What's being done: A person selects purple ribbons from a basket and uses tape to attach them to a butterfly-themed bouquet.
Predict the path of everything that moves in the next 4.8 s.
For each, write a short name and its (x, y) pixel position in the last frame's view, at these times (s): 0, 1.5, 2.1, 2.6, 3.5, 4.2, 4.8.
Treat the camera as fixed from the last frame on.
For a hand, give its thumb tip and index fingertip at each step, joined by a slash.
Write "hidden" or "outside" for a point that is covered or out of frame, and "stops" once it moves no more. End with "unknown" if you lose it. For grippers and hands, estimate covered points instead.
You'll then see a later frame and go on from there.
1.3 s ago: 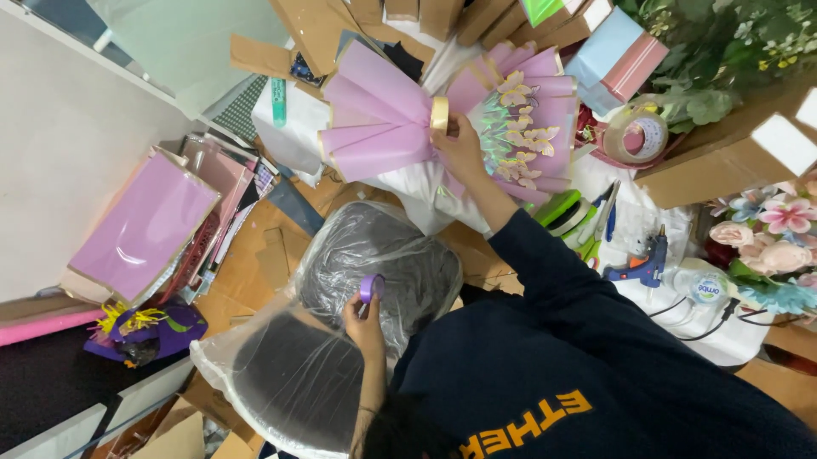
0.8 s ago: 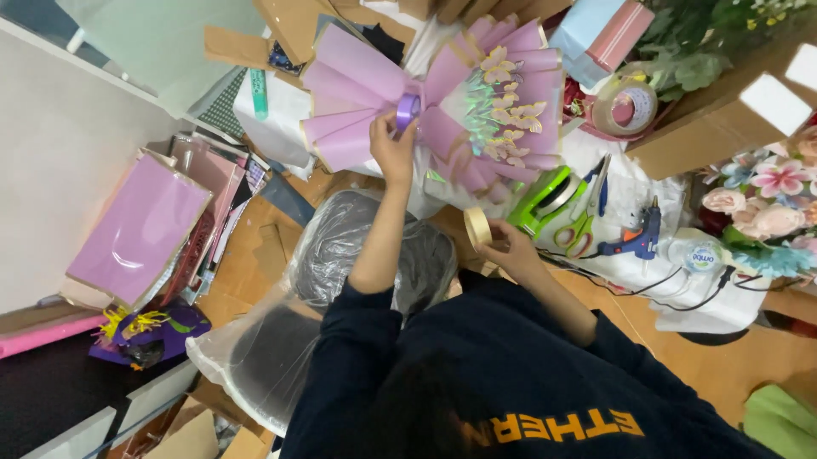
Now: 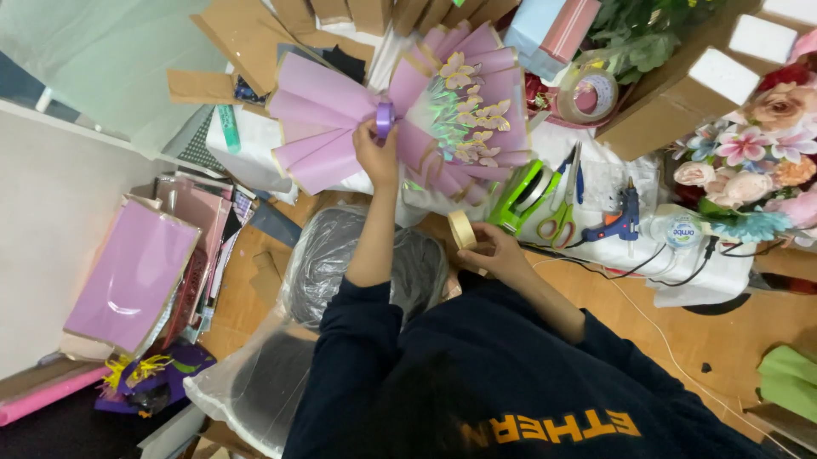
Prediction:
purple ribbon roll: (384, 120) (482, 254) (621, 301) (708, 300) (565, 278) (570, 239) (645, 217)
cream ribbon roll: (461, 231) (648, 261) (718, 341) (723, 265) (739, 277) stops
left hand: (399, 126)/(376, 121) (480, 263)/(467, 244) (621, 305)/(615, 282) (706, 313)/(689, 292) (556, 304)/(527, 244) (583, 255)/(578, 225) (675, 234)/(685, 200)
right hand: (458, 253)/(467, 224) (655, 278)/(657, 266) (727, 346)/(726, 341) (709, 281)/(721, 265) (579, 292)/(595, 255) (589, 240)/(592, 221) (670, 214)/(675, 207)

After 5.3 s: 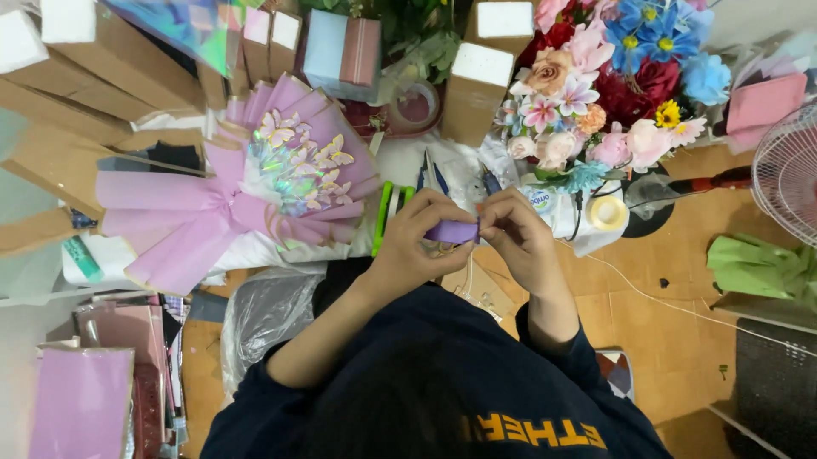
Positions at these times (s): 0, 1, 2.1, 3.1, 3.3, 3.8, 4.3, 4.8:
purple ribbon roll: (452, 232) (235, 188) (252, 204) (316, 249) (319, 254) (333, 251) (344, 254) (337, 262)
left hand: (473, 239)/(476, 216) (252, 195)/(251, 170) (276, 220)/(264, 185) (335, 270)/(335, 233) (342, 274)/(340, 238) (356, 269)/(355, 232) (364, 267)/(359, 239) (362, 270)/(359, 250)
right hand: (478, 224)/(479, 225) (265, 182)/(264, 181) (348, 203)/(356, 201) (349, 254)/(343, 246) (353, 255)/(348, 250) (365, 250)/(362, 248) (377, 251)/(369, 248) (359, 264)/(355, 258)

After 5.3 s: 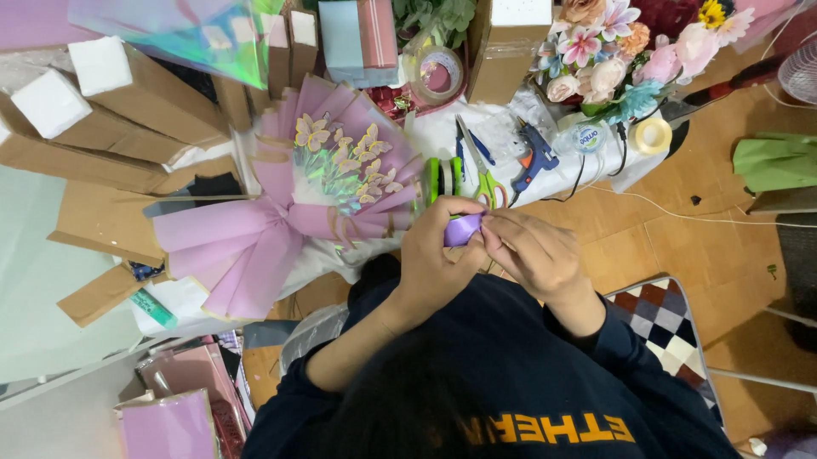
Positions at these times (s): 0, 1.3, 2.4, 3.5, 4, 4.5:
purple ribbon roll: (462, 229) (459, 240) (495, 228) (505, 227) (500, 200) (495, 202)
left hand: (478, 231)/(478, 209) (475, 252)/(464, 182) (476, 240)/(481, 234) (477, 226)/(473, 218) (480, 218)/(475, 213) (482, 224)/(475, 217)
right hand: (483, 224)/(482, 224) (484, 239)/(472, 231) (487, 251)/(500, 217) (506, 226)/(526, 213) (489, 218)/(499, 225) (495, 220)/(502, 223)

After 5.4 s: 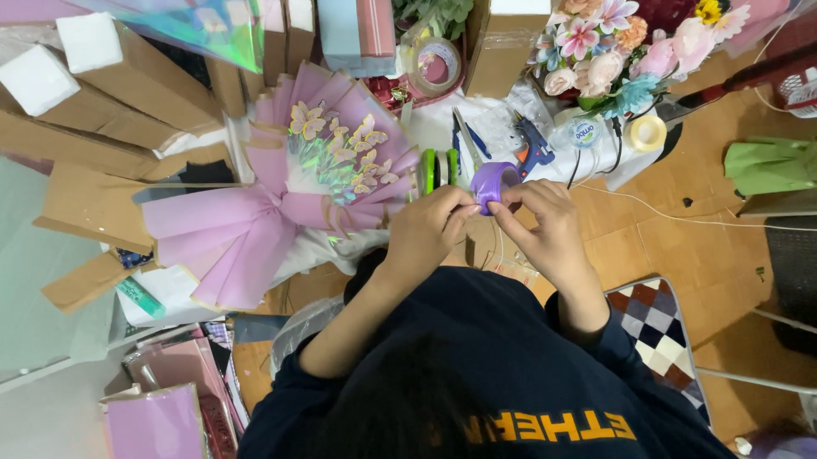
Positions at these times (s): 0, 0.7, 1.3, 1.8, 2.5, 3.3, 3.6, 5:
purple ribbon roll: (495, 186) (500, 222) (524, 241) (519, 264) (508, 276) (543, 238) (585, 221) (490, 225)
left hand: (478, 205)/(473, 207) (479, 231)/(477, 228) (488, 246)/(486, 243) (494, 268)/(487, 269) (476, 284)/(468, 286) (424, 242)/(426, 229) (405, 194)/(406, 183) (478, 229)/(467, 210)
right hand: (491, 203)/(500, 208) (515, 211)/(492, 198) (497, 238)/(500, 236) (510, 254)/(511, 260) (500, 265)/(503, 269) (550, 221)/(551, 231) (604, 199)/(599, 204) (473, 215)/(478, 210)

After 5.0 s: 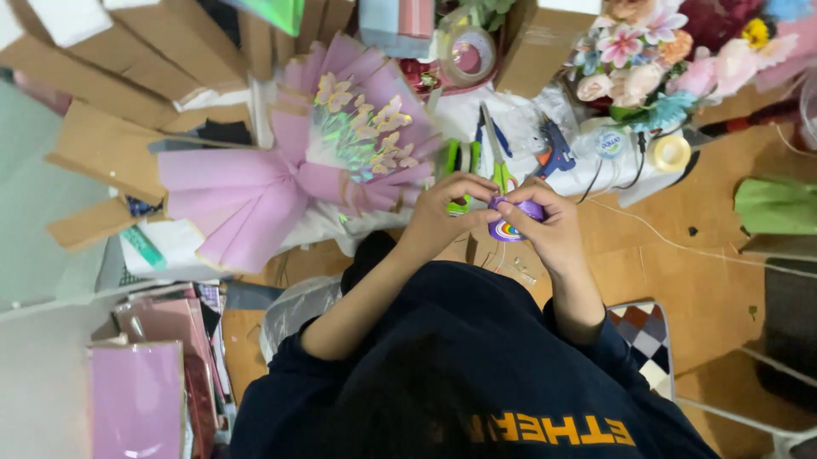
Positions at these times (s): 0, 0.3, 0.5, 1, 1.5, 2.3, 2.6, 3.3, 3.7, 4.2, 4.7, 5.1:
purple ribbon roll: (513, 219) (462, 202) (452, 192) (510, 162) (459, 216) (287, 232) (307, 252) (383, 324) (437, 296) (414, 234) (393, 178) (411, 160)
pink-wrapped butterfly bouquet: (304, 161) (304, 161) (304, 161) (304, 161) (304, 161) (304, 161) (304, 155) (328, 166) (326, 176) (366, 135) (336, 127) (337, 134)
left hand: (501, 222)/(493, 202) (385, 219)/(381, 211) (327, 233)/(329, 227) (301, 186)/(284, 168) (156, 129)/(139, 98) (257, 203)/(258, 192) (267, 155)/(269, 138) (287, 169)/(301, 149) (257, 175)/(284, 127) (305, 146)/(312, 109) (288, 148)/(291, 115) (302, 157)/(295, 148)
right hand: (497, 208)/(502, 203) (467, 198)/(466, 163) (459, 196)/(455, 154) (507, 171)/(524, 129) (464, 210)/(481, 183) (281, 215)/(288, 189) (304, 229)/(306, 233) (391, 288)/(385, 298) (453, 256)/(447, 262) (391, 186)/(411, 172) (382, 172)/(394, 156) (412, 161)/(428, 138)

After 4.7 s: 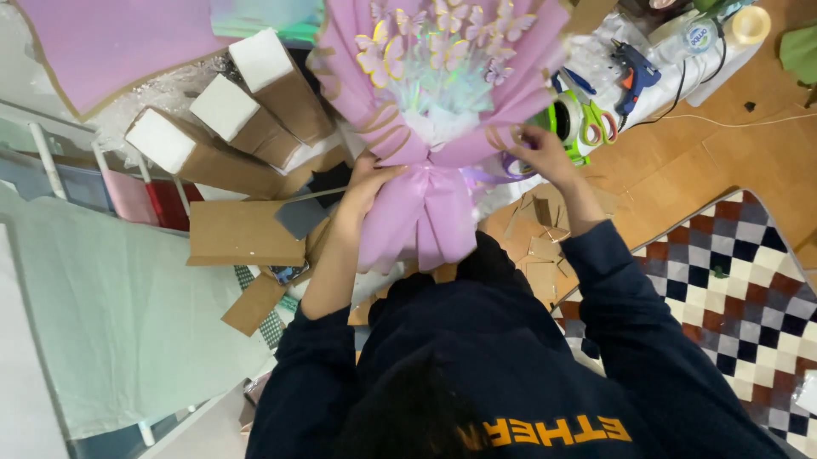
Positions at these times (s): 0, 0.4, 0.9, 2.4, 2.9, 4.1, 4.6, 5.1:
purple ribbon roll: (521, 153) (533, 129) hidden (483, 117) (492, 149) stops
pink-wrapped butterfly bouquet: (434, 134) (424, 143) (436, 153) (426, 182) stops
left hand: (411, 167)/(394, 139) (410, 174)/(395, 171) (432, 188)/(407, 177) (404, 250)/(387, 254) (371, 277)/(352, 281) (349, 331)/(350, 328) (337, 346)/(340, 341) (436, 260)/(438, 263)
right hand: (501, 154)/(504, 136) (528, 132)/(530, 106) (503, 88)/(501, 85) (497, 124)/(499, 121) (508, 81)/(497, 80) (504, 85)/(508, 89) (559, 8)/(533, 10) (570, 83)/(553, 79)

